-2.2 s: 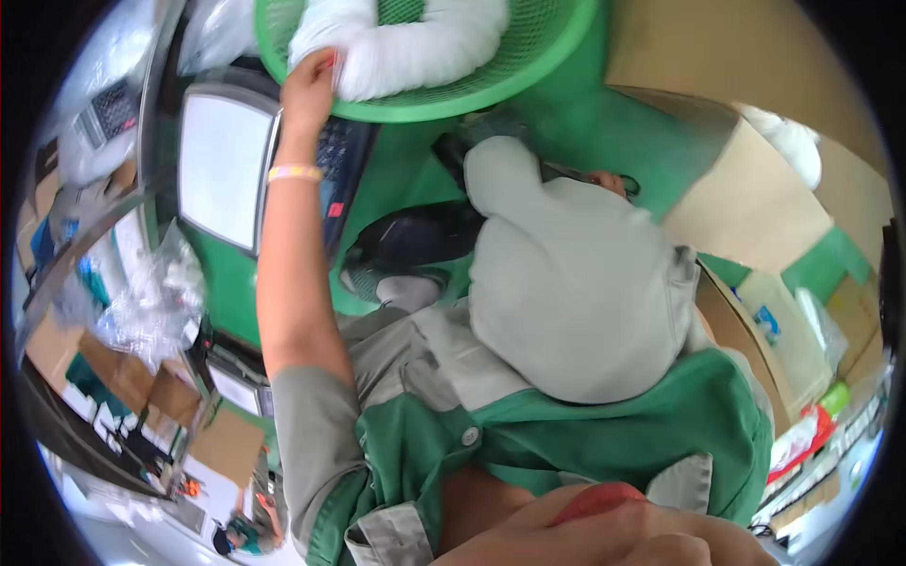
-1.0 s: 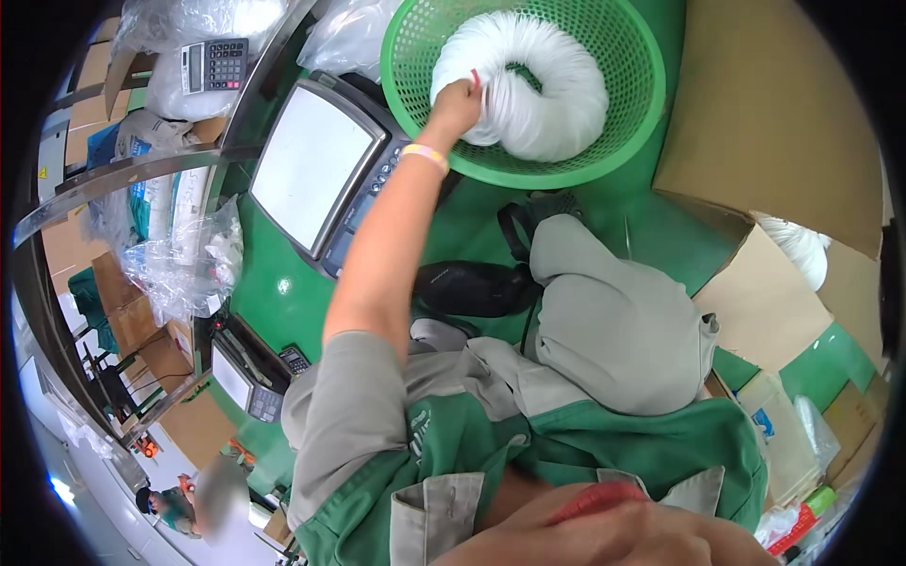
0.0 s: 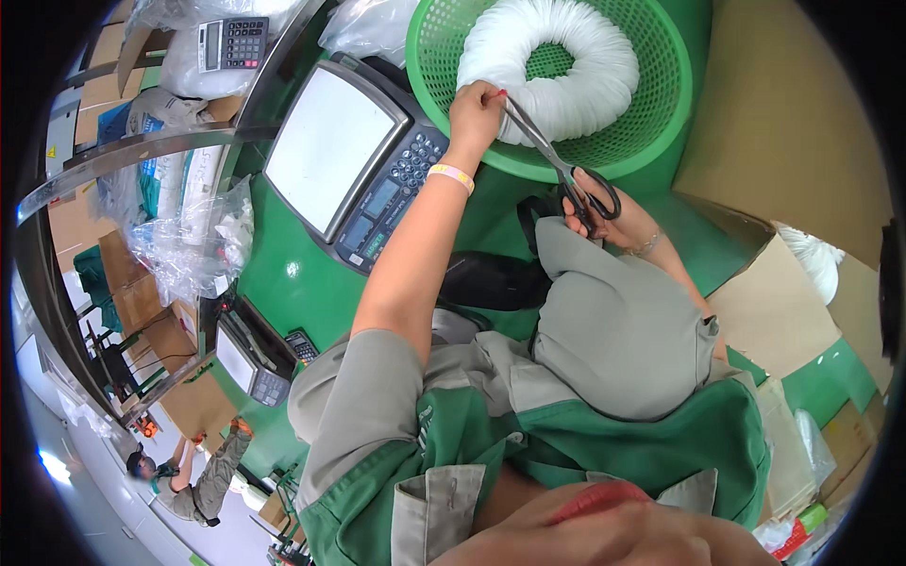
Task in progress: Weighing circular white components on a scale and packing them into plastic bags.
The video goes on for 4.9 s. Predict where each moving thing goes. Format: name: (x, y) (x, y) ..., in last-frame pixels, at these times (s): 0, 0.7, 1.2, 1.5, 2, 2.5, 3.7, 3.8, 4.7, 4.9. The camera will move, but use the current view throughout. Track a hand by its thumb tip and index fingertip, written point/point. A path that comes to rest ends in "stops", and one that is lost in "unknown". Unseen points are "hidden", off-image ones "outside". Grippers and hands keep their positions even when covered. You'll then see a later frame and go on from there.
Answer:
green plastic basket: (549, 78) (549, 78) (549, 78) (549, 78) (549, 78) (549, 78) (533, 56) (552, 59) (538, 58) (538, 58)
black-handled scissors: (563, 170) (551, 165) (544, 160) (543, 162) (579, 139) (581, 212) hidden hidden hidden hidden
large coil of white rings: (548, 71) (542, 75) (539, 80) (541, 80) (552, 72) (552, 72) (549, 61) (566, 66) (535, 73) (536, 72)
long red string: (501, 96) (490, 121) (478, 118) (476, 114) (479, 98) (479, 98) hidden hidden (545, 36) (569, 35)
short red string offcut: hidden hidden hidden hidden (454, 82) (272, 244) hidden hidden hidden hidden
left hand: (498, 96)/(494, 93) (490, 107)/(494, 109) (482, 109)/(484, 113) (478, 100)/(479, 104) (450, 70)/(452, 75) (275, 248)/(272, 239) (201, 270)/(197, 260) (195, 272)/(195, 267) (262, 327)/(253, 300) (298, 356)/(285, 327)
right hand: (580, 167)/(575, 210) (563, 155)/(563, 194) (548, 150)/(554, 189) (547, 152)/(555, 188) (570, 149)/(576, 172) (619, 223)/(625, 217) (640, 80)/(647, 94) (645, 33)/(650, 46) (559, 46)/(544, 42) (570, 30)/(559, 33)

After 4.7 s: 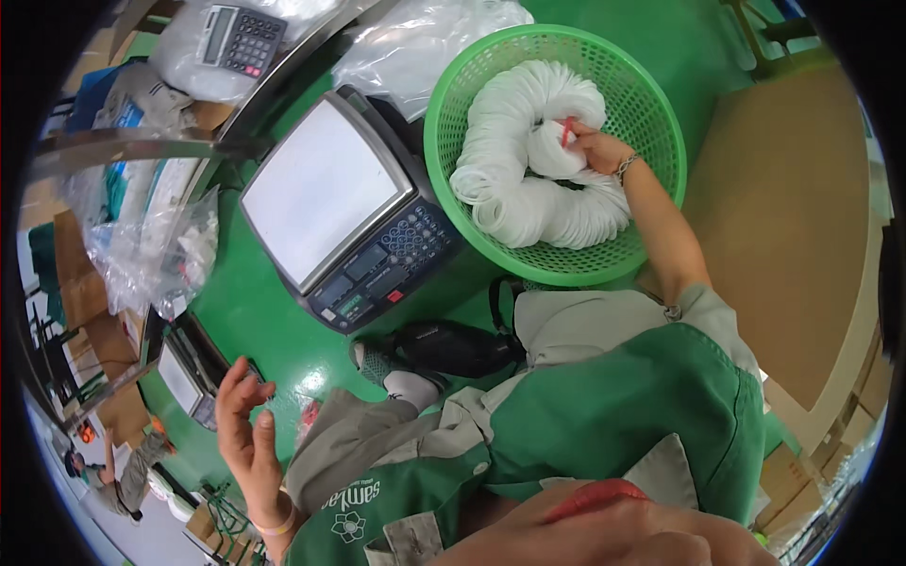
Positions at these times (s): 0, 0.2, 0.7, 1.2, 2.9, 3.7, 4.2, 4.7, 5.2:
large coil of white rings: (538, 156) (541, 156) (559, 151) stops
long red string: (566, 132) (593, 142) (664, 178) outside (391, 451) hidden hidden hidden hidden
clear plastic bag: hidden hidden hidden hidden hidden (412, 45) (412, 45) (346, 229) (321, 440)
left hand: (265, 410)/(251, 378) (306, 441)/(291, 412) (357, 469)/(344, 441) (363, 513)/(308, 480) (339, 441)/(334, 442) (369, 460)/(359, 451) (324, 296)/(323, 266) (291, 246)/(217, 188) (177, 441)/(181, 418)
right hand: (570, 136)/(554, 125) (587, 125)/(574, 122) (698, 101)/(689, 106) (659, 334)/(678, 286) (544, 158)/(543, 146) (501, 256)/(485, 238) (430, 78)/(423, 59) (263, 132)/(243, 98) (171, 458)/(141, 447)

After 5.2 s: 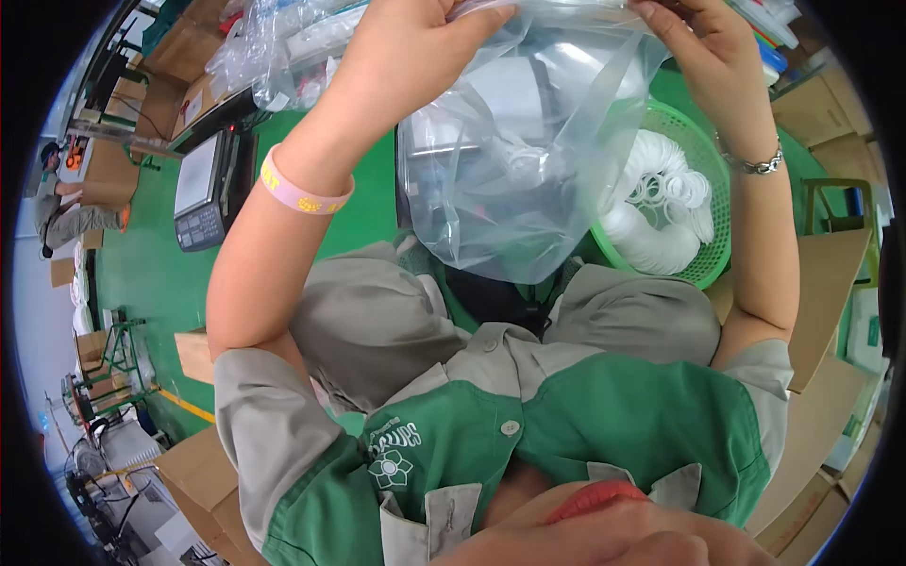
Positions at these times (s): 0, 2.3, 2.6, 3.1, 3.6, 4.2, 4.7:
clear plastic bag: hidden (583, 74) (583, 74) (599, 63) (667, 67) (535, 267) (522, 93)
left hand: (510, 9)/(515, 14) (377, 108)/(399, 91) (407, 100)/(427, 96) (432, 132)/(454, 124) (548, 202)/(536, 107) (562, 187)/(528, 186) (440, 116)/(447, 46)
right hand: (657, 10)/outside outside (596, 97)/(607, 90) (663, 51)/(661, 59) (781, 27)/(750, 8) (565, 168)/(565, 171) (614, 190)/(635, 152)

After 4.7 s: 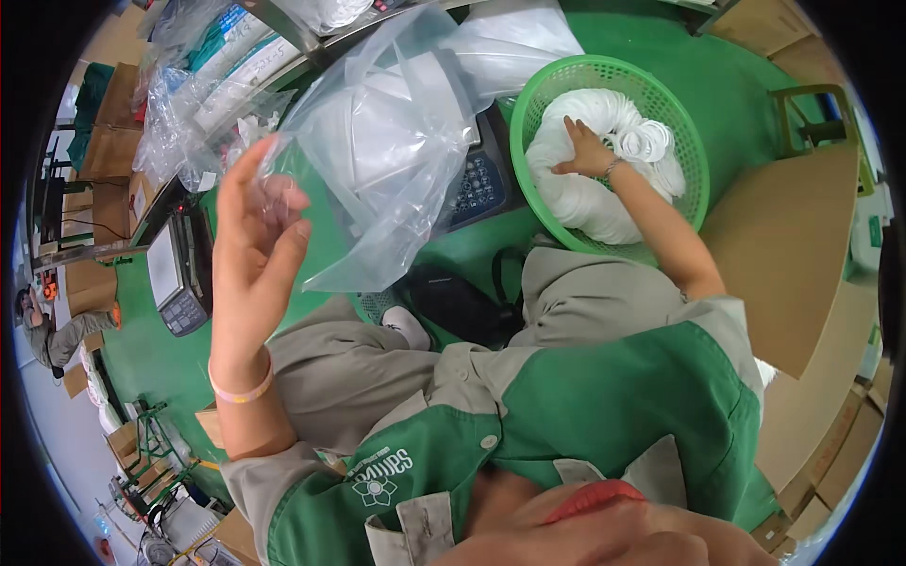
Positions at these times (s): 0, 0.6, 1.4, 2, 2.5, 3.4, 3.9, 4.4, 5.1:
clear plastic bag: (379, 149) (288, 132) (315, 204) (317, 195) (373, 217) (499, 182) (595, 194) (484, 200) (483, 182)
handful of white rings: hidden hidden hidden (568, 170) (604, 147) (607, 108) (560, 234) (494, 220) (484, 213)
left hand: (299, 226)/(272, 150) (176, 220)/(190, 163) (158, 242)/(149, 200) (107, 241)/(77, 214) (214, 173)/(219, 125) (541, 132)/(546, 60) (527, 208)/(563, 118) (394, 242)/(409, 147) (394, 227)/(431, 139)
right hand: (556, 167)/(568, 117) (547, 183)/(554, 142) (556, 191)/(554, 156) (590, 178)/(591, 147) (632, 155)/(635, 139) (642, 128)/(640, 101) (522, 199)/(508, 183) (569, 153)/(568, 112) (556, 160)/(561, 136)

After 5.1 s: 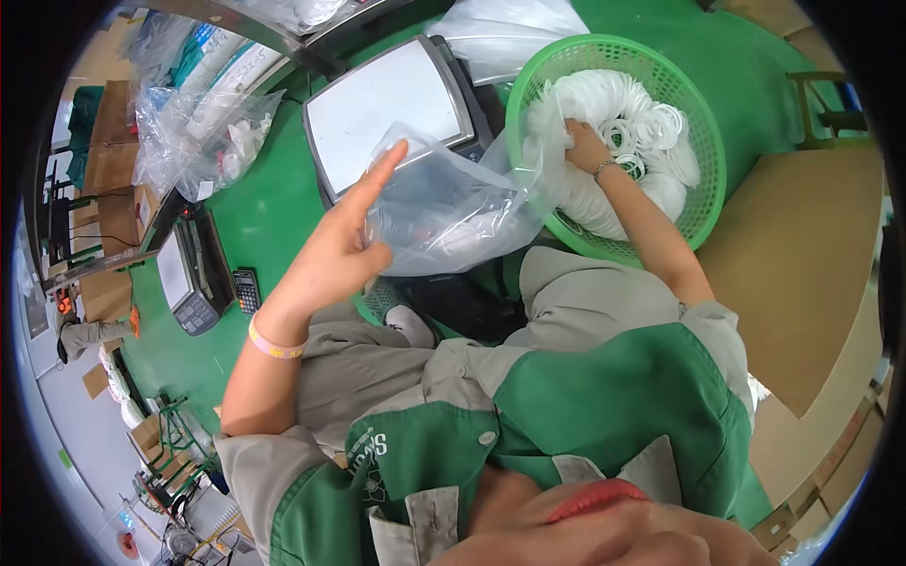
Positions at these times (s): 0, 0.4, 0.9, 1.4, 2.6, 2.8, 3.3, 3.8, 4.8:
clear plastic bag: (460, 201) (443, 204) (474, 199) (471, 220) (285, 132) (325, 101) (281, 108) (287, 162) (238, 252)
clear plastic bag: (505, 35) (505, 35) (505, 35) (505, 35) (505, 35) (505, 35) (492, 29) (435, 250) (448, 293)
handful of white rings: (464, 233) (458, 238) (461, 252) hidden hidden hidden hidden hidden hidden
handful of white rings: hidden (593, 120) (689, 82) (510, 218) (379, 121) (387, 110) (364, 120) (370, 127) (370, 127)
left hand: (370, 253)/(403, 155) (361, 234)/(393, 172) (402, 225)/(406, 123) (426, 209)/(424, 110) (191, 117)/(164, 69) (223, 105)/(206, 41) (213, 115)/(187, 42) (241, 81)/(201, 37) (403, 304)/(380, 310)
right hand: (561, 148)/(565, 122) (609, 142)/(616, 121) (695, 104)/(681, 78) (525, 202)/(496, 178) outside/(338, 1) outside (503, 6)/(501, 7) (592, 281)/(521, 216) (502, 251)/(502, 251)

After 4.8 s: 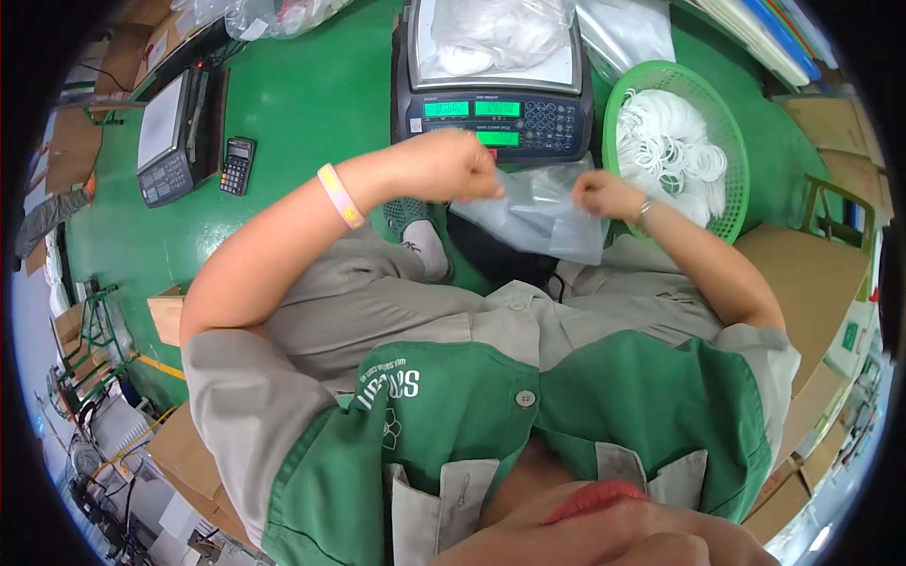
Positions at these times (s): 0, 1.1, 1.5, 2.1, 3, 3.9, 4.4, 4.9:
clear plastic bag: (535, 209) (513, 211) (490, 159) (489, 207) (477, 175) (526, 181) (521, 178) (516, 190)
small bunch of white rings: hidden hidden hidden outside (527, 172) hidden hidden hidden
left hand: (494, 202)/(459, 201) (471, 200)/(436, 204) (514, 226)/(549, 206) (487, 177)/(531, 146) (523, 241)/(579, 140) (507, 245)/(554, 158) (496, 233)/(543, 147) (505, 182)/(519, 102)
right hand: (575, 197)/(574, 197) (612, 145)/(612, 145) outside outside (521, 186)/(503, 162) (497, 2)/outside outside outside

